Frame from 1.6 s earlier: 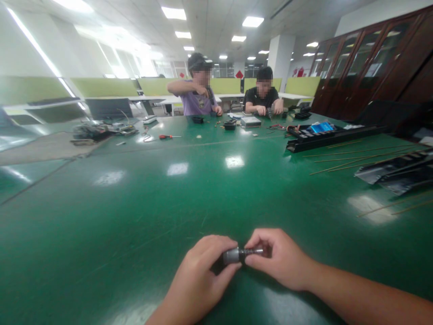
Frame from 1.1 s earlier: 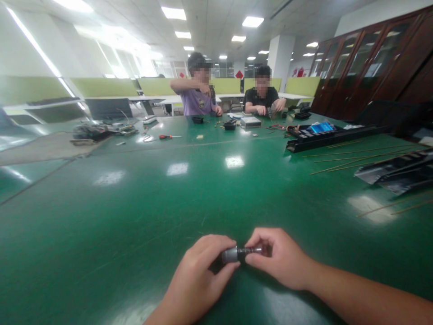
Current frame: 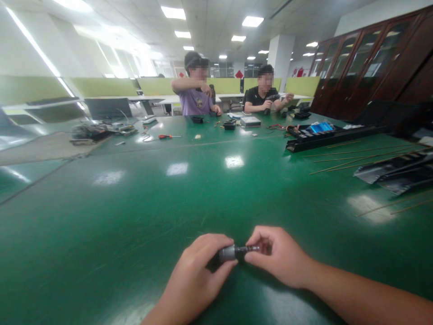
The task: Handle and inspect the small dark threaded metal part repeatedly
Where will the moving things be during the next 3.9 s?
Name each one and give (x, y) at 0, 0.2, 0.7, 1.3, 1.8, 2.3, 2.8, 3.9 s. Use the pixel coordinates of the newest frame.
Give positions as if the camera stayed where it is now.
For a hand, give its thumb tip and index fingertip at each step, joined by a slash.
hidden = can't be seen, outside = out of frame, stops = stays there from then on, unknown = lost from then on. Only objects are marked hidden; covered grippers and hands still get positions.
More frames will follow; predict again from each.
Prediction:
small dark metal part with threaded shaft: (231, 253) (231, 253) (230, 252) (229, 251) (225, 249) (222, 247) (222, 247) hidden
left hand: (229, 258)/(233, 246) (229, 259)/(233, 246) (229, 259)/(233, 245) (227, 258)/(230, 244) (224, 255)/(227, 242) (222, 254)/(224, 240) (220, 254)/(223, 240) unknown
right hand: (247, 259)/(249, 254) (247, 259)/(249, 254) (248, 258)/(251, 254) (248, 257)/(250, 252) (247, 254)/(250, 249) (247, 253)/(250, 248) (247, 252)/(250, 247) (244, 247)/(248, 244)

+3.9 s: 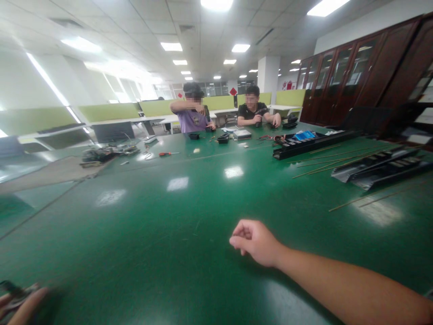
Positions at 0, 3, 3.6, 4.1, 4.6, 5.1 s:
small dark metal part with threaded shaft: hidden hidden hidden (213, 230) (221, 249) (222, 252)
right hand: (229, 242)/(234, 240) (224, 264)/(223, 262) (225, 264)/(224, 260) (236, 242)/(233, 219) (238, 255)/(229, 240) (232, 260)/(228, 248)

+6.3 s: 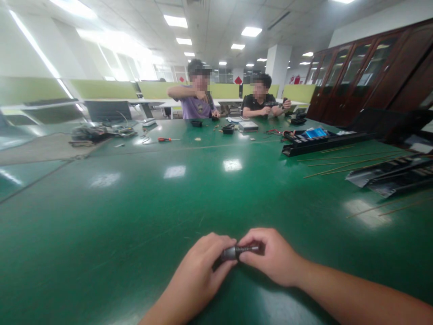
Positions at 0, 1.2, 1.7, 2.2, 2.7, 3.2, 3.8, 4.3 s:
small dark metal part with threaded shaft: (233, 253) (233, 253) (233, 254) (233, 254) (230, 251) (228, 251) (226, 249) (225, 248)
left hand: (231, 261)/(238, 247) (231, 260)/(237, 249) (230, 260)/(236, 249) (230, 260)/(236, 249) (229, 258)/(234, 246) (227, 256)/(233, 245) (224, 256)/(230, 243) (223, 254)/(229, 242)
right hand: (241, 257)/(236, 252) (243, 258)/(241, 253) (243, 258)/(242, 254) (243, 257)/(243, 253) (243, 256)/(244, 252) stops

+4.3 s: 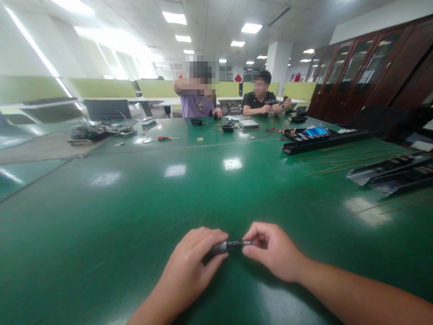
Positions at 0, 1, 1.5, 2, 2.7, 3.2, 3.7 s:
small dark metal part with threaded shaft: (224, 246) (221, 245) (220, 245) (219, 244) (132, 216) hidden hidden
small coil spring: (248, 243) (249, 242) (250, 241) (249, 242) (245, 237) (244, 245) (239, 251)
left hand: (222, 252)/(228, 241) (220, 251)/(225, 239) (219, 250)/(225, 239) (218, 249)/(223, 239) (146, 215)/(148, 212) unknown
right hand: (245, 251)/(245, 247) (246, 249)/(246, 245) (246, 249)/(246, 244) (245, 250)/(246, 246) (241, 246)/(243, 242) (238, 255)/(239, 249) (235, 263)/(231, 252)

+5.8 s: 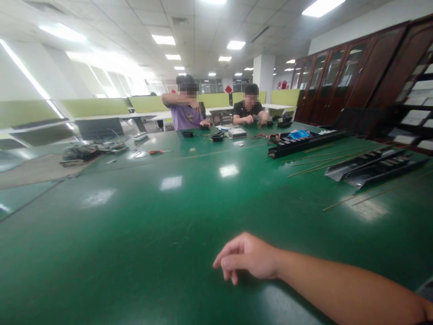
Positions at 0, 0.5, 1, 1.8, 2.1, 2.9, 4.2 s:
right hand: (218, 266)/(215, 270) (218, 270)/(215, 272) (219, 264)/(217, 263) (229, 263)/(220, 242) (228, 266)/(220, 249) (225, 268)/(221, 259) (224, 265)/(223, 261)

